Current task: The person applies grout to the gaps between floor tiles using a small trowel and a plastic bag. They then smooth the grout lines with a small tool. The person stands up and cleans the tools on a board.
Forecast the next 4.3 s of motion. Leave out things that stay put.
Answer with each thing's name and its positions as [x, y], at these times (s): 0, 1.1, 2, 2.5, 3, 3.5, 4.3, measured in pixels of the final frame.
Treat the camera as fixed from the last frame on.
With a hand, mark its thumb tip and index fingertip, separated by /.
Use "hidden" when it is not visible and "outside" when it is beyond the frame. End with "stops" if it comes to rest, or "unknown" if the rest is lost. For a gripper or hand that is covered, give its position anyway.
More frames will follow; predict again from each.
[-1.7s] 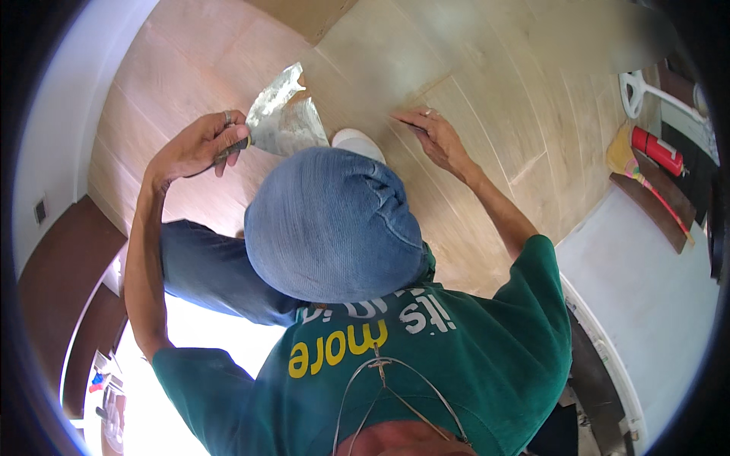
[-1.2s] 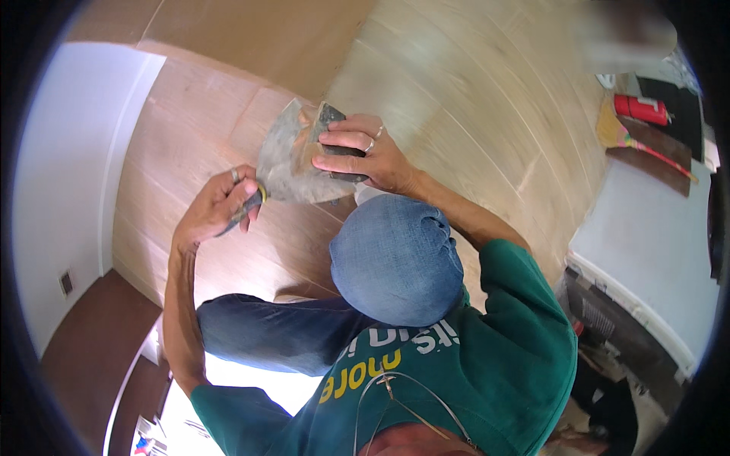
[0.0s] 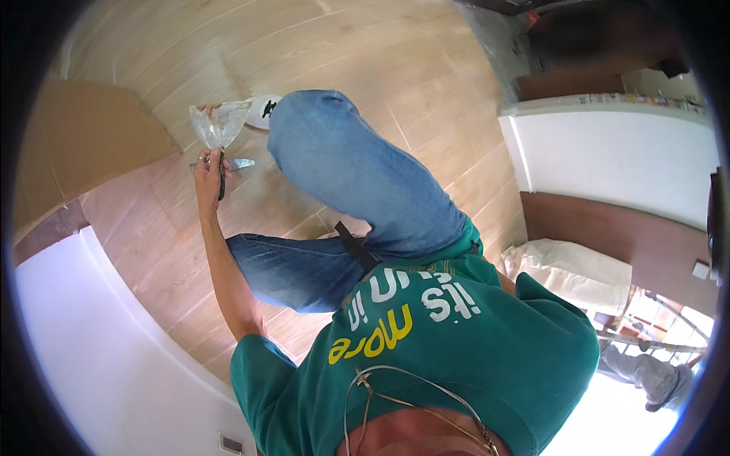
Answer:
wide putty knife with black and yellow handle: [219, 135] [305, 101] [344, 100] [341, 98] [349, 105] [330, 113] [316, 126]
small flat scraper with black grip: hidden [384, 85] [376, 85] [413, 69] [407, 82] [390, 107] [386, 103]
left hand: [216, 148]/[221, 155] [298, 112]/[291, 122] [338, 105]/[328, 119] [327, 104]/[318, 121] [335, 113]/[327, 128] [323, 127]/[312, 138] [308, 136]/[297, 148]
right hand: [460, 230]/[462, 224] [386, 89]/[374, 75] [389, 79]/[368, 80] [417, 75]/[404, 65] [414, 89]/[399, 81] [402, 103]/[381, 104] [392, 106]/[379, 101]

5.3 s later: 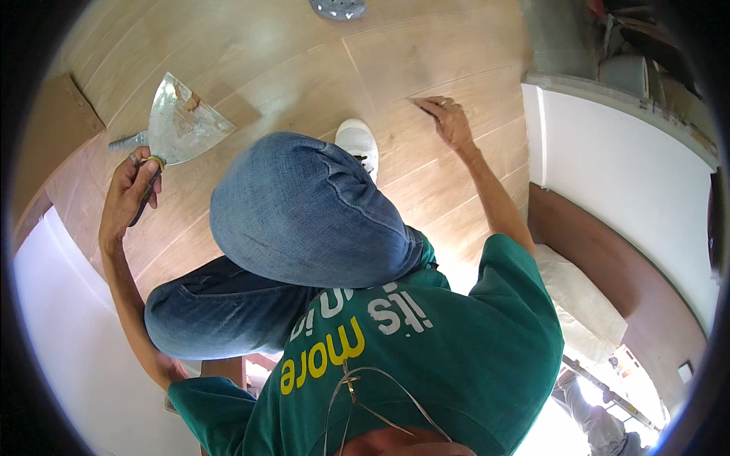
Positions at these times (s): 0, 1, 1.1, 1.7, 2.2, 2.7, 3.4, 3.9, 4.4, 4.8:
small flat scraper with black grip: [424, 107] [399, 106] [399, 110] [391, 104] [390, 111] [395, 101] [389, 104] [391, 112] [418, 91] [422, 99]
right hand: [435, 114]/[419, 100] [406, 115]/[387, 103] [411, 116]/[391, 106] [400, 112]/[381, 98] [401, 117]/[380, 106] [401, 111]/[383, 101] [398, 114]/[379, 104] [401, 119]/[380, 110] [426, 97]/[408, 83] [430, 105]/[411, 93]

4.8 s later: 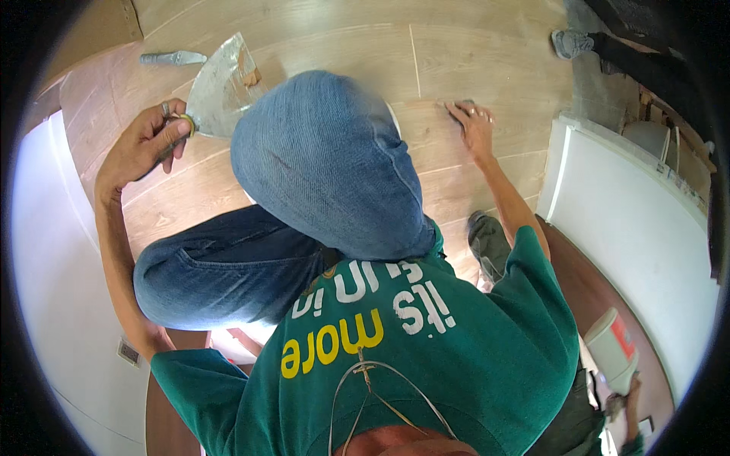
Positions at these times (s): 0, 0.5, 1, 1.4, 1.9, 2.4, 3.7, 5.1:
wide putty knife with black and yellow handle: [212, 98] [221, 87] [223, 69] [216, 60] [200, 69] [204, 76] [209, 87] [211, 87]
small flat scraper with black grip: [457, 111] [415, 57] [296, 16] [321, 4] [385, 33] [435, 107] [437, 117] [454, 109]
left hand: [189, 120]/[187, 132] [199, 101]/[199, 120] [182, 81]/[191, 110] [188, 78]/[195, 98] [169, 90]/[177, 102] [177, 89]/[175, 111] [182, 97]/[182, 118] [182, 97]/[178, 120]
right hand: [464, 118]/[448, 103] [418, 58]/[409, 53] [308, 37]/[279, 18] [348, 12]/[294, 8] [399, 35]/[366, 33] [444, 120]/[427, 103] [444, 125]/[428, 110] [463, 119]/[446, 103]

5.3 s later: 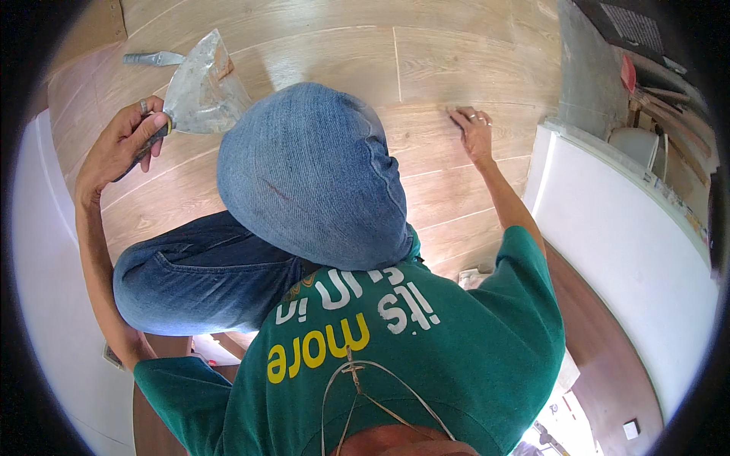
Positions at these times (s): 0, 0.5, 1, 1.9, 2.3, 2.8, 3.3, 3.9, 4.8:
wide putty knife with black and yellow handle: [195, 98] [193, 97] [194, 100] [193, 99] [193, 100] [196, 99] [197, 84] [189, 79] [196, 76]
small flat scraper with black grip: [459, 116] [462, 106] [469, 117] [473, 116] [487, 115] [460, 110] [416, 48] [327, 48] [414, 130]
left hand: [164, 109]/[160, 132] [164, 111]/[161, 132] [164, 110]/[156, 133] [164, 110]/[158, 132] [163, 111]/[156, 132] [165, 110]/[158, 133] [152, 95]/[155, 128] [136, 97]/[153, 107] [148, 95]/[158, 116]
right hand: [465, 125]/[450, 109] [468, 124]/[453, 102] [474, 129]/[460, 108] [480, 125]/[466, 106] [490, 126]/[477, 107] [465, 124]/[455, 106] [408, 57]/[399, 31] [333, 56]/[308, 45] [421, 137]/[406, 119]

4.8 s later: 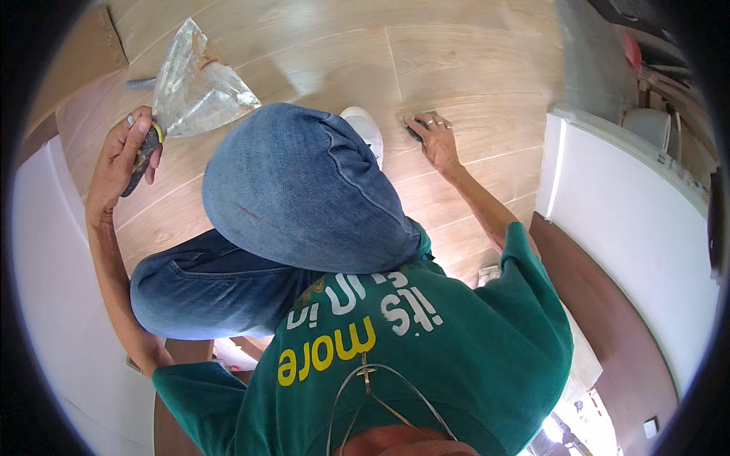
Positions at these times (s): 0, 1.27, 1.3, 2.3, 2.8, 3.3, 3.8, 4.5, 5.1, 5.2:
wide putty knife with black and yellow handle: [189, 93] [199, 98] [199, 95] [196, 108] [196, 111] [195, 110] [194, 113] [191, 116] stops
small flat scraper with black grip: [419, 125] [271, 55] [272, 54] [478, 107] [490, 111] [488, 99] [490, 103] [496, 99] [506, 104] [502, 97]
left hand: [145, 116]/[158, 133] [169, 111]/[176, 134] [170, 110]/[177, 132] [163, 118]/[164, 142] [163, 125]/[163, 147] [164, 123]/[162, 146] [161, 129]/[160, 151] stops
right hand: [426, 132]/[409, 115] [299, 50]/[251, 59] [296, 51]/[249, 60] [483, 120]/[469, 101] [496, 119]/[480, 103] [495, 110]/[481, 92] [496, 115]/[483, 98] [502, 110]/[487, 92] [509, 113]/[497, 95] [508, 107]/[496, 89]

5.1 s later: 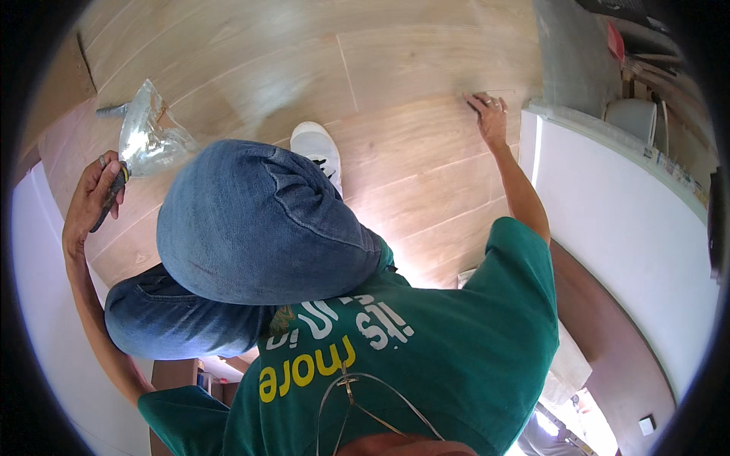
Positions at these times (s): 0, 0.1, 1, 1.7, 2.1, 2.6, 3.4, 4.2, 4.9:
wide putty knife with black and yellow handle: [146, 142] [145, 145] [149, 142] [151, 128] [146, 128] [145, 111] [153, 115] [155, 126] [157, 132]
small flat scraper with black grip: [476, 103] [471, 96] [451, 109] [283, 90] [215, 69] [208, 43] [368, 37] [357, 48] [365, 44]
left hand: [116, 160]/[120, 178] [115, 164]/[118, 181] [118, 157]/[120, 178] [113, 144]/[124, 170] [111, 153]/[124, 174] [128, 136]/[130, 153] [133, 135]/[136, 153] [132, 151]/[137, 163] [138, 152]/[143, 163]
right hand: [480, 112]/[466, 94] [479, 106]/[464, 87] [460, 122]/[443, 101] [301, 87]/[269, 69] [229, 81]/[188, 84] [233, 35]/[185, 40] [381, 41]/[359, 30] [373, 52]/[351, 43] [383, 50]/[362, 38]

